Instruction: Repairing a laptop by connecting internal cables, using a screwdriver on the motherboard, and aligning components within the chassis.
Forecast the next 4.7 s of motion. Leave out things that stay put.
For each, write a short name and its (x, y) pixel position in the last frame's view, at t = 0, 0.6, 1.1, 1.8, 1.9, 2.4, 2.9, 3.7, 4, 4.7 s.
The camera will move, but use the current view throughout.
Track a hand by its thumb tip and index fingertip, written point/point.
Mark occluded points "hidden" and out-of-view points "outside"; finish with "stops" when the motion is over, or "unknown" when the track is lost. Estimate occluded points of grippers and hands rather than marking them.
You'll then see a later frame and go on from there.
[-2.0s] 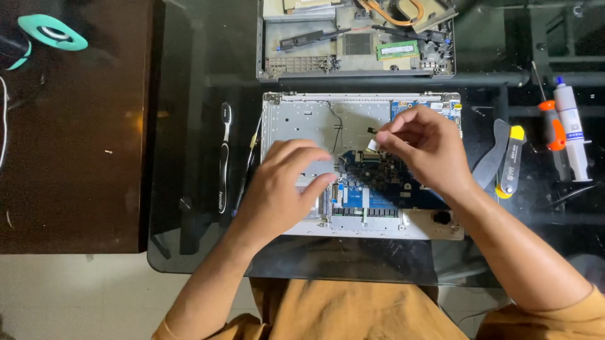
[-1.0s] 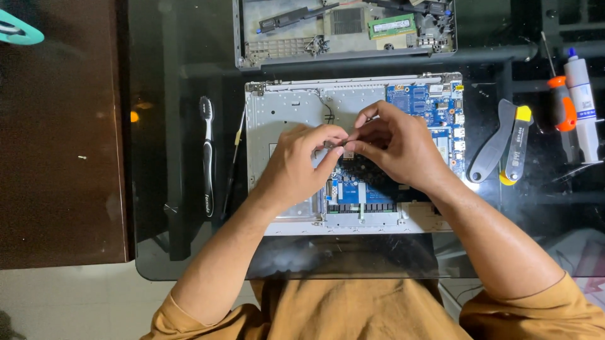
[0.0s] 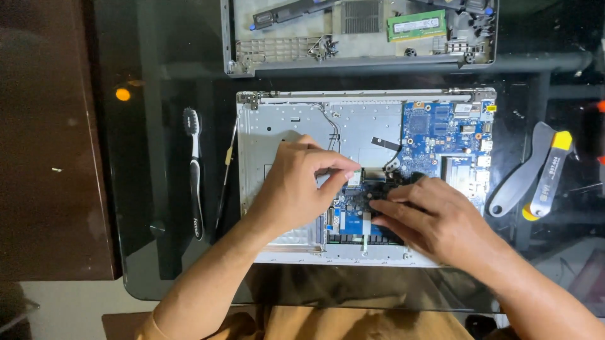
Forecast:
left hand: (347, 172)/(356, 172) (354, 176)/(361, 173) (353, 177)/(361, 173) (353, 177)/(362, 172) (353, 177)/(362, 172) (353, 176)/(354, 178) (354, 192)/(352, 172) (347, 194)/(352, 179) (312, 180)/(297, 147) (223, 206)/(214, 193)
right hand: (378, 220)/(376, 208) (372, 219)/(374, 200) (370, 219)/(373, 200) (372, 221)/(373, 201) (372, 220)/(373, 201) (372, 218)/(374, 199) (365, 202)/(368, 172) (361, 197)/(362, 173) (361, 201)/(366, 177) (359, 204)/(356, 183)

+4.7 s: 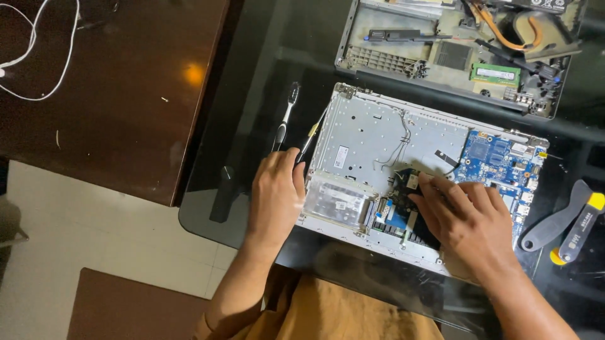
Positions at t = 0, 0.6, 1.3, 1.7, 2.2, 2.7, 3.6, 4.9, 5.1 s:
thin black screwdriver with yellowish tape on its shaft: (307, 144) (369, 191) (417, 236) (411, 248) (404, 241) (401, 235) (399, 229) (348, 183) (350, 185)
left hand: (301, 165)/(298, 152) (353, 218)/(360, 207) (392, 252)/(406, 240) (391, 257)/(401, 248) (378, 250)/(393, 241) (367, 242)/(385, 231) (373, 238)/(386, 228) (343, 207)/(343, 190) (349, 207)/(346, 190)
right hand: (415, 197)/(421, 176) (429, 216)/(437, 195) (457, 240)/(452, 231) (447, 248)/(437, 232) (483, 221)/(477, 227) (493, 218)/(488, 217) (446, 228)/(437, 229) (446, 243)/(461, 215) (440, 241)/(455, 216)

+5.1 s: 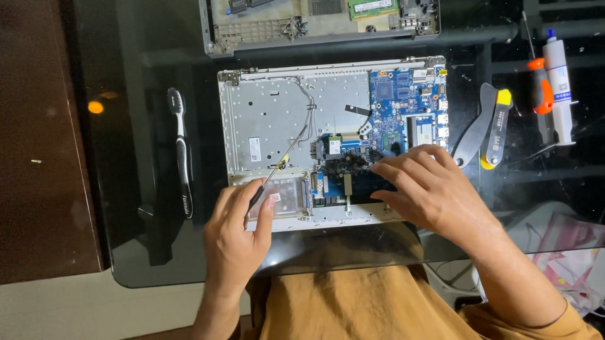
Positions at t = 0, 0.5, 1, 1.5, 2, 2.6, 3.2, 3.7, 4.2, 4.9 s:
small wireless card with white label: (335, 145) (335, 145) (335, 145) (335, 145) (335, 145) (335, 149) (333, 147) (333, 73) (333, 25) (336, 22)
thin black screwdriver with yellowish tape on its shaft: (271, 174) (278, 171) (287, 170) (333, 109) (386, 38) (347, 135) (352, 135) (343, 44) (351, 8) (327, 122)
left hand: (271, 200)/(262, 183) (273, 200)/(266, 183) (261, 191)/(267, 181) (373, 27)/(401, 42) (365, 38)/(369, 20) (338, 146)/(336, 135) (334, 141)/(337, 133) (333, 65)/(329, 57) (335, 18)/(338, 11) (299, 123)/(310, 111)
right hand: (373, 194)/(375, 166) (380, 189)/(376, 194) (418, 163)/(437, 139) (456, 101)/(470, 73) (430, 82)/(429, 74) (416, 83)/(423, 81) (417, 83)/(425, 80) (425, 78)/(428, 67) (416, 73)/(422, 58) (430, 80)/(420, 75)

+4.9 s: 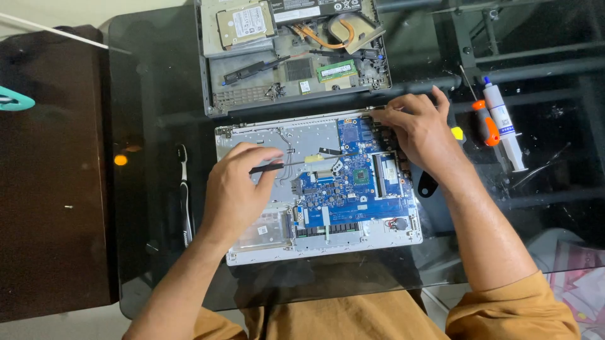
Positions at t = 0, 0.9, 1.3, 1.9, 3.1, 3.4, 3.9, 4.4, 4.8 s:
thin black screwdriver with yellowish tape on its shaft: (296, 163) (293, 175) (343, 131) (370, 91) (380, 99) (383, 101) hidden hidden hidden
left hand: (273, 165)/(282, 156) (282, 176)/(288, 170) (323, 131)/(321, 127) (355, 71)/(353, 77) (366, 78)/(361, 93) (370, 84)/(367, 95) (419, 104)/(400, 110) (423, 87)/(413, 94) (430, 85)/(418, 94)
right hand: (388, 124)/(379, 121) (366, 117)/(370, 114) (410, 121)/(410, 103) (393, 115)/(395, 99) (394, 101)/(394, 99) (393, 102)/(394, 100) (414, 110)/(423, 121) (401, 112)/(407, 100) (395, 123)/(398, 106)

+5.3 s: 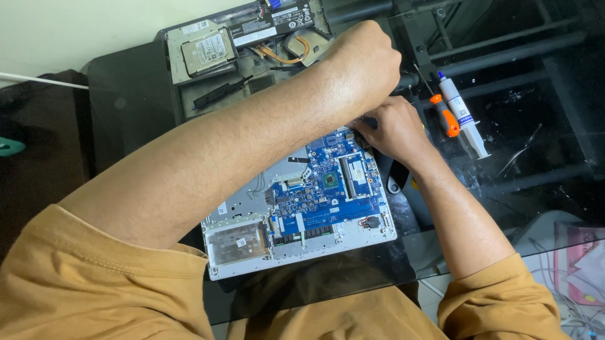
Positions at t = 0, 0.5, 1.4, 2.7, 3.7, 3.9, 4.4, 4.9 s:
thin black screwdriver with yellowish tape on its shaft: hidden hidden hidden (295, 138) (306, 133) (298, 106) (338, 88) (337, 87)
left hand: (367, 85)/(357, 86) (359, 75)/(354, 84) (370, 72)/(367, 81) (280, 142)/(274, 142) (286, 137)/(283, 136) (281, 108)/(274, 106) (322, 72)/(320, 80) (321, 69)/(320, 77)
right hand: (349, 122)/(354, 111) (354, 122)/(351, 115) (348, 118)/(341, 108) (340, 140)/(333, 136) (337, 139)/(339, 124) (362, 115)/(361, 94) (359, 123)/(360, 103) (360, 125)/(357, 104)

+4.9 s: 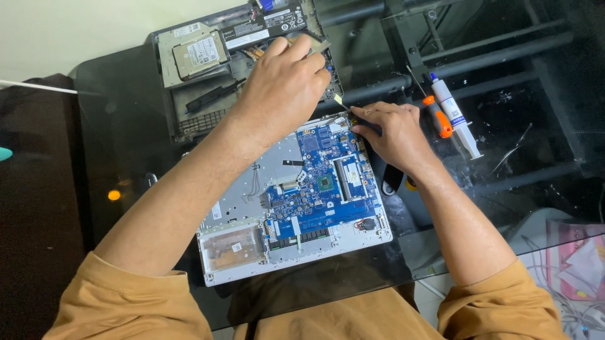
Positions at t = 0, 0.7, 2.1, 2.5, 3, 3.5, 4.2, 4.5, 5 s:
thin black screwdriver with yellowish tape on its shaft: (332, 93) (350, 103) hidden hidden hidden hidden hidden hidden hidden
left hand: (315, 75)/(315, 82) (352, 64)/(345, 81) (377, 69)/(384, 66) (371, 62)/(371, 61) (373, 54)/(362, 56) (369, 66)/(360, 59) (355, 62)/(351, 65) (353, 69)/(349, 71) (349, 63)/(343, 65)
right hand: (356, 129)/(352, 109) (354, 130)/(354, 110) (355, 133)/(357, 116) (355, 132)/(354, 113) (360, 124)/(354, 112) (354, 120)/(354, 111) (350, 114)/(350, 109) (358, 111)/(351, 103) (365, 107)/(355, 109)

